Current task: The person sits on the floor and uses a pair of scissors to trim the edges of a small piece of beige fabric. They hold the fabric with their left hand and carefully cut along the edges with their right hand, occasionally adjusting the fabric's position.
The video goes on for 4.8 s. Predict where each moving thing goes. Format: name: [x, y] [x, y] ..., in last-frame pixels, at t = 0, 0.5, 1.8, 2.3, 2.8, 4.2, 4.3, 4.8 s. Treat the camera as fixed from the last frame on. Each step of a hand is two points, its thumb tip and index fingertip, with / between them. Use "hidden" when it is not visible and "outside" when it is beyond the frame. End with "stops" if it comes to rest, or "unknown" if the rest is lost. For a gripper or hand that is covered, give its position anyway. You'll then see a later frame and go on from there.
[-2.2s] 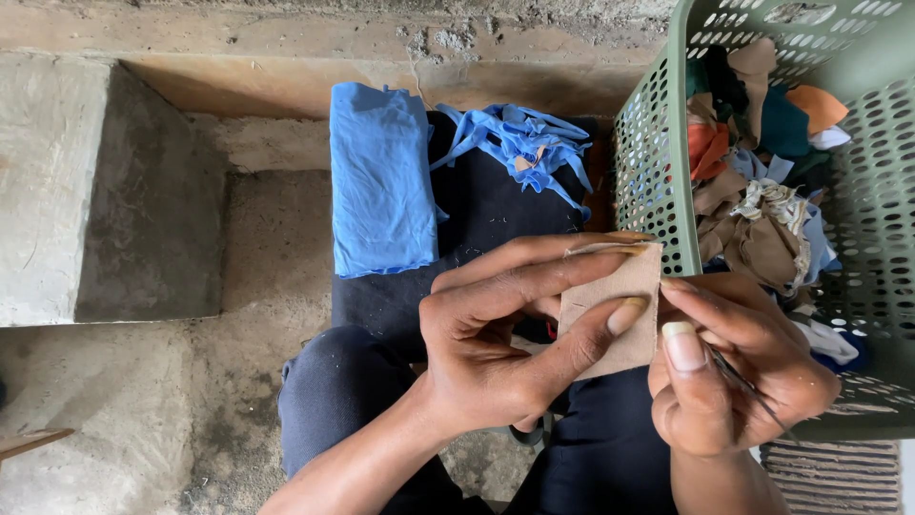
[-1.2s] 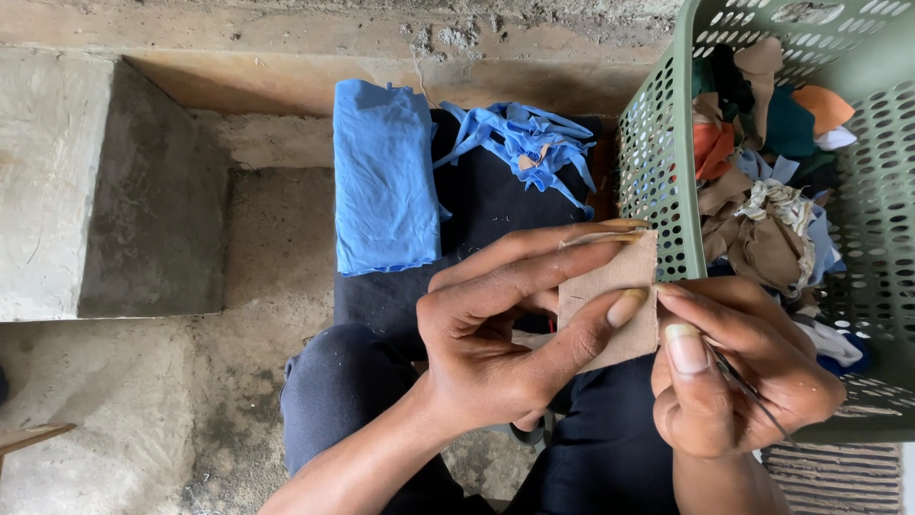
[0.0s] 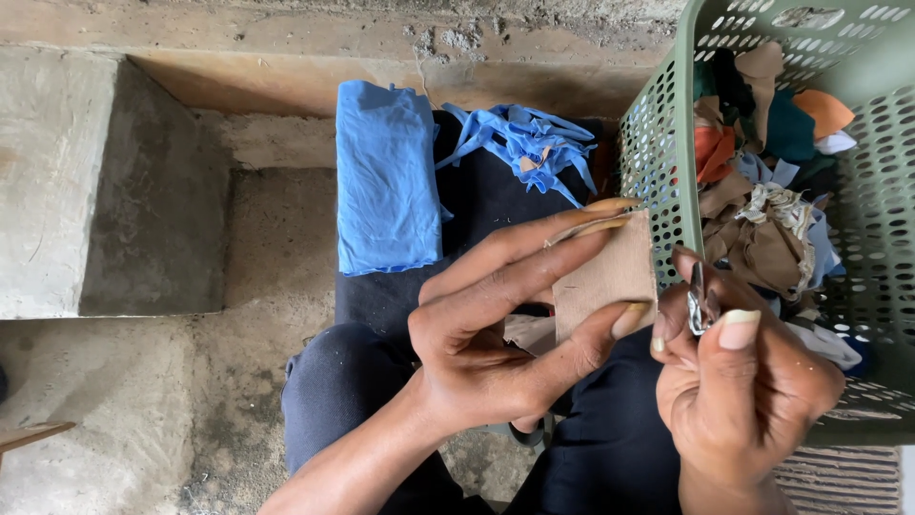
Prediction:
beige fabric strip: [606, 278] [604, 282] [618, 307] [624, 311] [627, 314] [600, 328] [598, 328] [580, 312]
black metal thread snips: [699, 303] [664, 310] [668, 338] [671, 335] [674, 338] [713, 324] [710, 324] [708, 308]
left hand: [631, 318]/[597, 235] [626, 321]/[588, 242] [636, 345]/[595, 291] [639, 346]/[592, 294] [639, 350]/[597, 299] [604, 336]/[579, 244] [604, 336]/[599, 243] [586, 312]/[609, 275]
right hand: [723, 317]/[686, 285] [684, 324]/[645, 364] [688, 346]/[664, 314] [694, 350]/[656, 323] [699, 352]/[659, 317] [638, 320]/[643, 307] [638, 320]/[644, 307] [635, 315]/[645, 284]

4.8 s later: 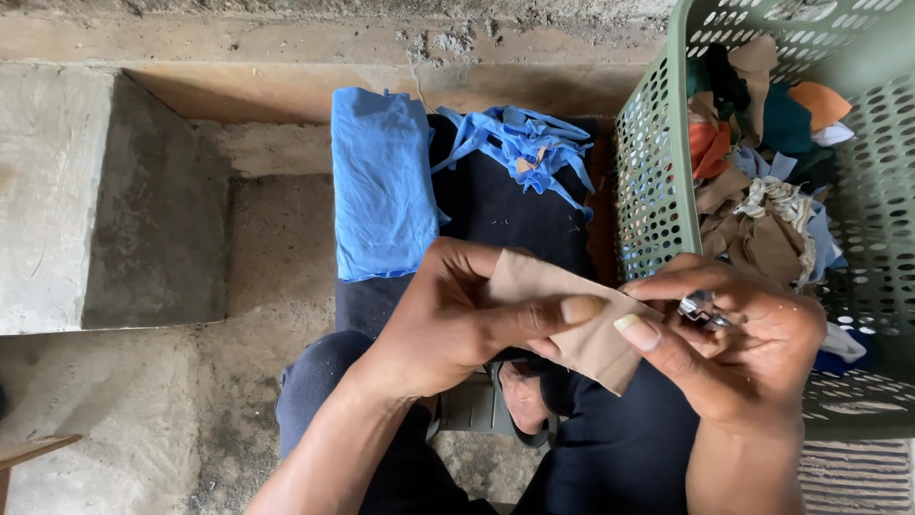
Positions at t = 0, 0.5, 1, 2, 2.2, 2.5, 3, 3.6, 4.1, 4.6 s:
beige fabric strip: [575, 318] [583, 302] [602, 303] [604, 360] [595, 330] [583, 313] [592, 343] [593, 342] [588, 341] [594, 350]
black metal thread snips: [703, 310] [731, 302] [746, 308] [678, 357] [666, 359] [662, 358] [656, 367] [658, 374] [655, 371] [653, 362]
left hand: [580, 320]/[602, 281] [583, 294]/[560, 249] [573, 313]/[575, 312] [571, 349]/[616, 355] [581, 357]/[621, 366] [573, 357]/[619, 368] [584, 379]/[622, 381] stops
right hand: [631, 320]/[640, 288] [649, 300]/[667, 292] [666, 291]/[679, 290] [700, 346]/[694, 313] [687, 362]/[678, 325] [687, 354]/[678, 324] [685, 368]/[666, 332] [689, 378]/[670, 342] [683, 377]/[668, 341] [675, 369]/[672, 339]

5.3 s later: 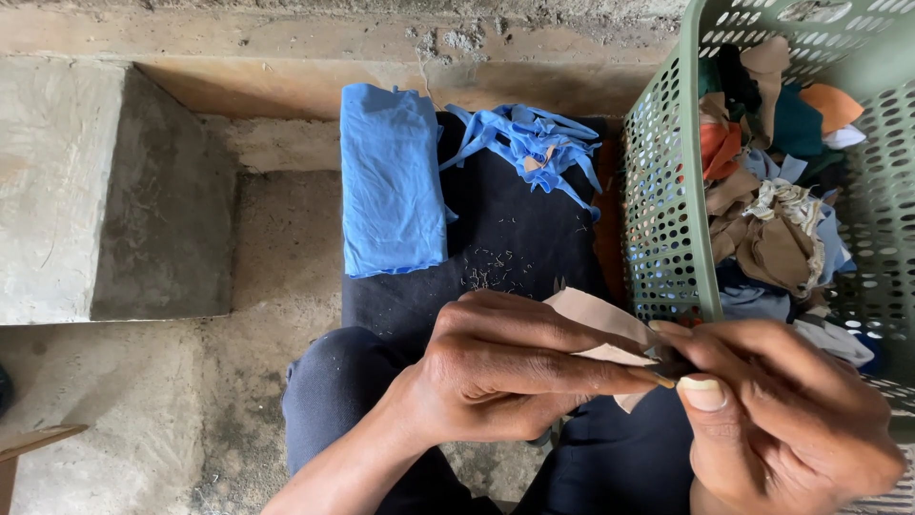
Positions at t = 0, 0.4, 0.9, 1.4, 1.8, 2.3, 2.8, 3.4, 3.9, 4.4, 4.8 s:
beige fabric strip: [605, 332] [610, 343] [607, 341] [613, 346] [606, 338] [609, 344] [610, 344] [623, 355] [602, 337] [600, 292] [605, 278]
black metal thread snips: [669, 360] [667, 362] [667, 368] [675, 369] [666, 363] [665, 367] [663, 365] [741, 349] [720, 342] [717, 336] [719, 325]
left hand: [597, 365]/[644, 380] [598, 375]/[643, 383] [605, 383]/[646, 387] [611, 384]/[652, 388] [607, 386]/[643, 387] [611, 387]/[646, 389] [607, 388]/[644, 386] [610, 369]/[648, 364] [584, 320]/[603, 315] [627, 327]/[613, 228] [627, 303]/[614, 319]
right hand: [693, 369]/[682, 334] [692, 367]/[679, 332] [692, 371]/[677, 343] [700, 374]/[693, 352] [691, 368]/[683, 339] [692, 364]/[680, 354] [686, 364]/[677, 348] [759, 379]/[700, 302] [638, 334]/[657, 324] [660, 311]/[665, 313] [662, 306]/[674, 284]

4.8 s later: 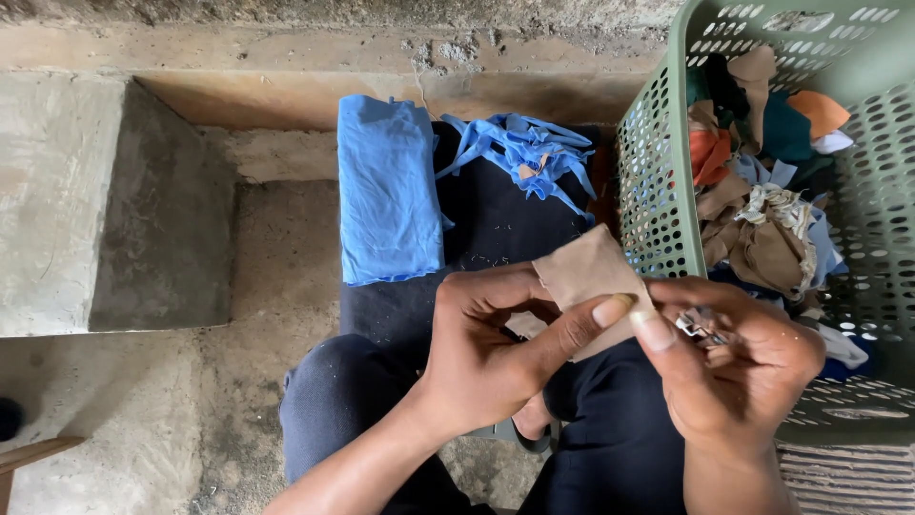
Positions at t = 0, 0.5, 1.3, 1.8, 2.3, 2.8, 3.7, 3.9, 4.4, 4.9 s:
beige fabric strip: [592, 283] [595, 295] [597, 275] [618, 275] [594, 263] [591, 307] [665, 235] [680, 235] [660, 204] [519, 292]
black metal thread snips: [703, 328] [719, 322] [713, 310] [745, 304] [677, 316] [692, 311] outside outside outside [598, 392]
left hand: [610, 307]/[599, 323] [611, 309]/[562, 342] [573, 282]/[526, 219] [539, 243]/[537, 212] [565, 278]/[568, 269] [568, 279]/[566, 289] [593, 360]/[567, 374] [594, 354]/[539, 366] [554, 310]/[501, 337] [458, 188]/[501, 239]
right hand: [649, 310]/[660, 289] [669, 305]/[663, 300] [647, 283]/[660, 297] [675, 281]/[683, 281] [639, 303]/[641, 264] [622, 287]/[664, 316] [822, 30]/[828, 136] [845, 8]/[865, 118] outside [552, 397]/[533, 391]

